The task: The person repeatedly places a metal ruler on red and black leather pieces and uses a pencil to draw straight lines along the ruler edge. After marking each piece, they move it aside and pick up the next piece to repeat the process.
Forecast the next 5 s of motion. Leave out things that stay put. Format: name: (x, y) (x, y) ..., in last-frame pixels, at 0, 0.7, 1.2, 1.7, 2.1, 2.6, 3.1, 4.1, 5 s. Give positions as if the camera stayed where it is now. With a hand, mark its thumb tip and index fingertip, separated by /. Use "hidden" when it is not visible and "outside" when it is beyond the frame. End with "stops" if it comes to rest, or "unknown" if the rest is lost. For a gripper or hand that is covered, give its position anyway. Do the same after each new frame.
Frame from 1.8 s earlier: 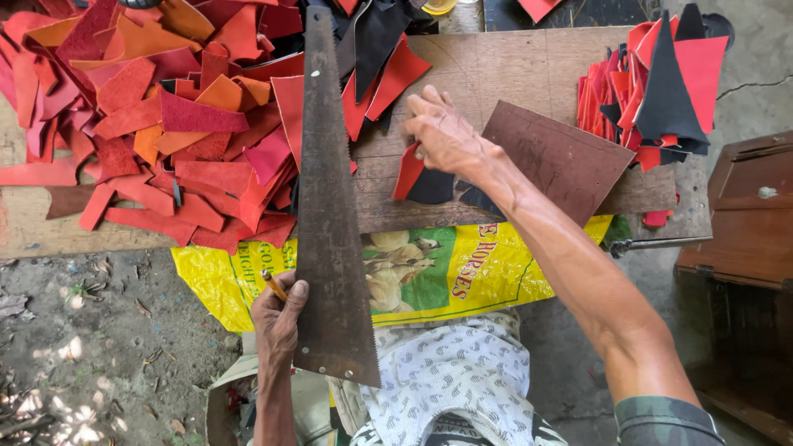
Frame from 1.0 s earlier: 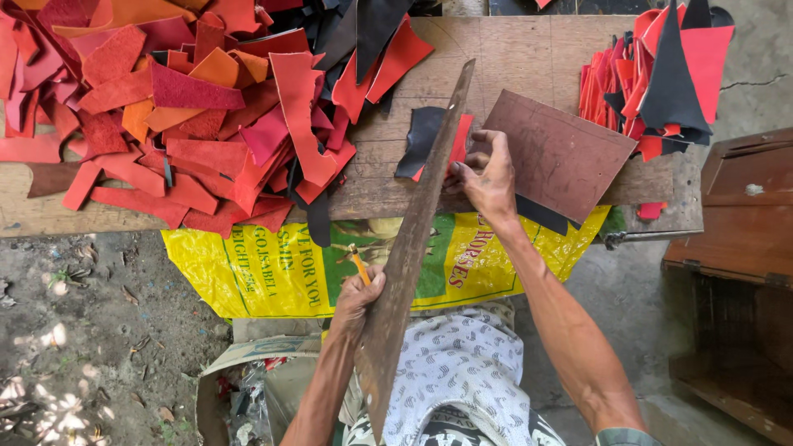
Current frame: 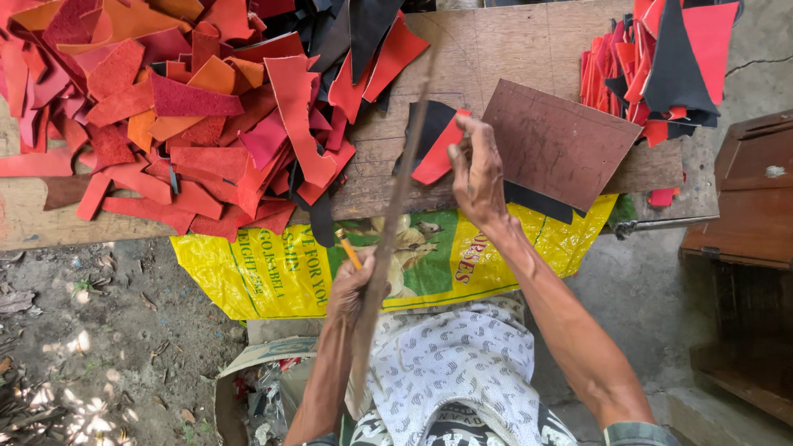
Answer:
metal saw-blade ruler: (395, 211) (424, 200) (422, 190) (422, 189) (424, 189) (427, 187) (430, 179) (431, 182) (430, 190)
yellow pencil: (349, 251) (376, 238) (378, 236) (377, 235) (379, 232) (378, 123) (389, 98) (385, 150) (404, 188)
left hand: (370, 258)/(381, 251) (395, 240)/(400, 229) (397, 236)/(401, 232) (397, 233)/(399, 233) (394, 237)/(389, 231) (395, 116)/(390, 111) (407, 96)/(405, 92) (401, 149)/(403, 137) (394, 205)/(401, 192)
right hand: (454, 146)/(461, 120) (423, 162)/(427, 117) (421, 159)/(425, 111) (420, 157)/(423, 107) (412, 172)/(422, 107) (419, 169)/(425, 106) stops

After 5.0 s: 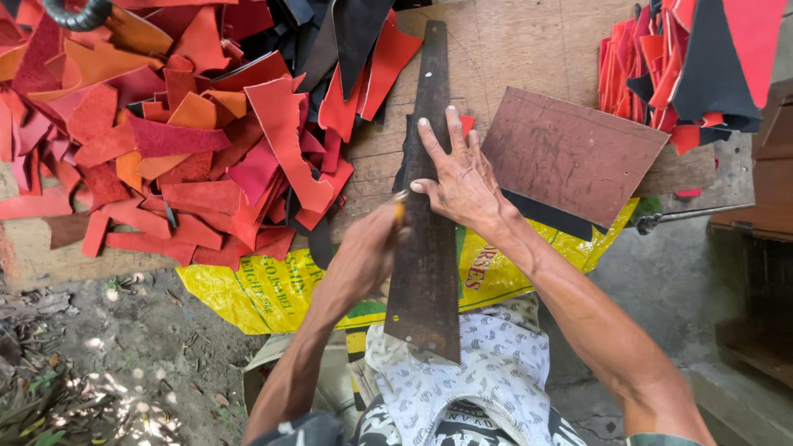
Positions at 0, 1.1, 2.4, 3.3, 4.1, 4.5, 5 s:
metal saw-blade ruler: (428, 211) (323, 217) (344, 238) (331, 215) (262, 188) (396, 187) (434, 210)
yellow pencil: (399, 213) (288, 328) (273, 327) (270, 295) (255, 322) (341, 277) (382, 262)
small red and black leather piece: (409, 149) (433, 99) outside outside outside hidden hidden
pointed red and black leather piece: (729, 59) (729, 59) (729, 59) (723, 53) (444, 161) (457, 164) (411, 160)
left hand: (389, 231)/(396, 218) (315, 316)/(316, 306) (295, 325)/(290, 310) (288, 298)/(280, 285) (293, 313)/(291, 294) (366, 275)/(377, 269) (404, 264)/(412, 259)
right hand: (419, 187)/(426, 120) (459, 109)/(466, 86) (613, 140)/(618, 126) (736, 89)/outside (475, 165)/(468, 139) (501, 147)/(490, 129) (495, 155)/(482, 140)

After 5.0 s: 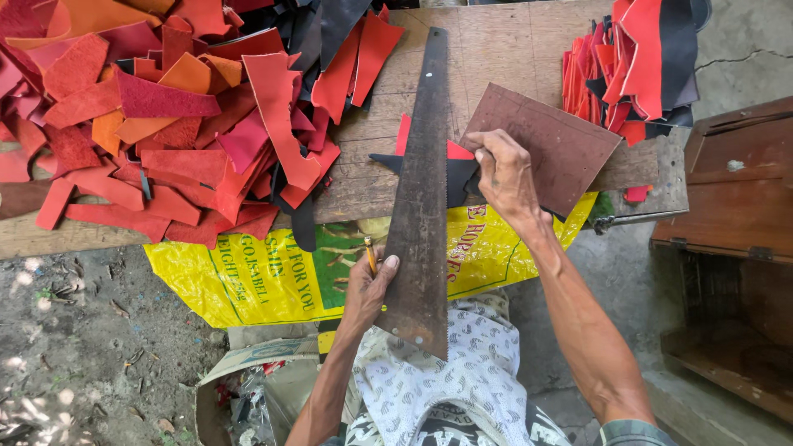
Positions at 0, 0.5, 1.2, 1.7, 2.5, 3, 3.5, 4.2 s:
metal saw-blade ruler: (423, 208) (421, 205) (419, 192) (419, 189) (424, 187) (426, 181) (425, 186) (425, 189)
yellow pencil: (372, 259) (375, 264) (370, 235) (371, 234) (362, 131) (378, 101) (385, 129) (386, 160)
left hand: (394, 260)/(401, 256) (396, 259)/(401, 251) (393, 229)/(396, 232) (392, 227)/(395, 232) (388, 122)/(384, 116) (403, 102)/(400, 101) (402, 126)/(401, 124) (402, 158)/(399, 148)
right hand: (481, 151)/(469, 137) (413, 168)/(416, 128) (414, 161)/(414, 118) (413, 160)/(413, 117) (415, 177)/(421, 114) stops

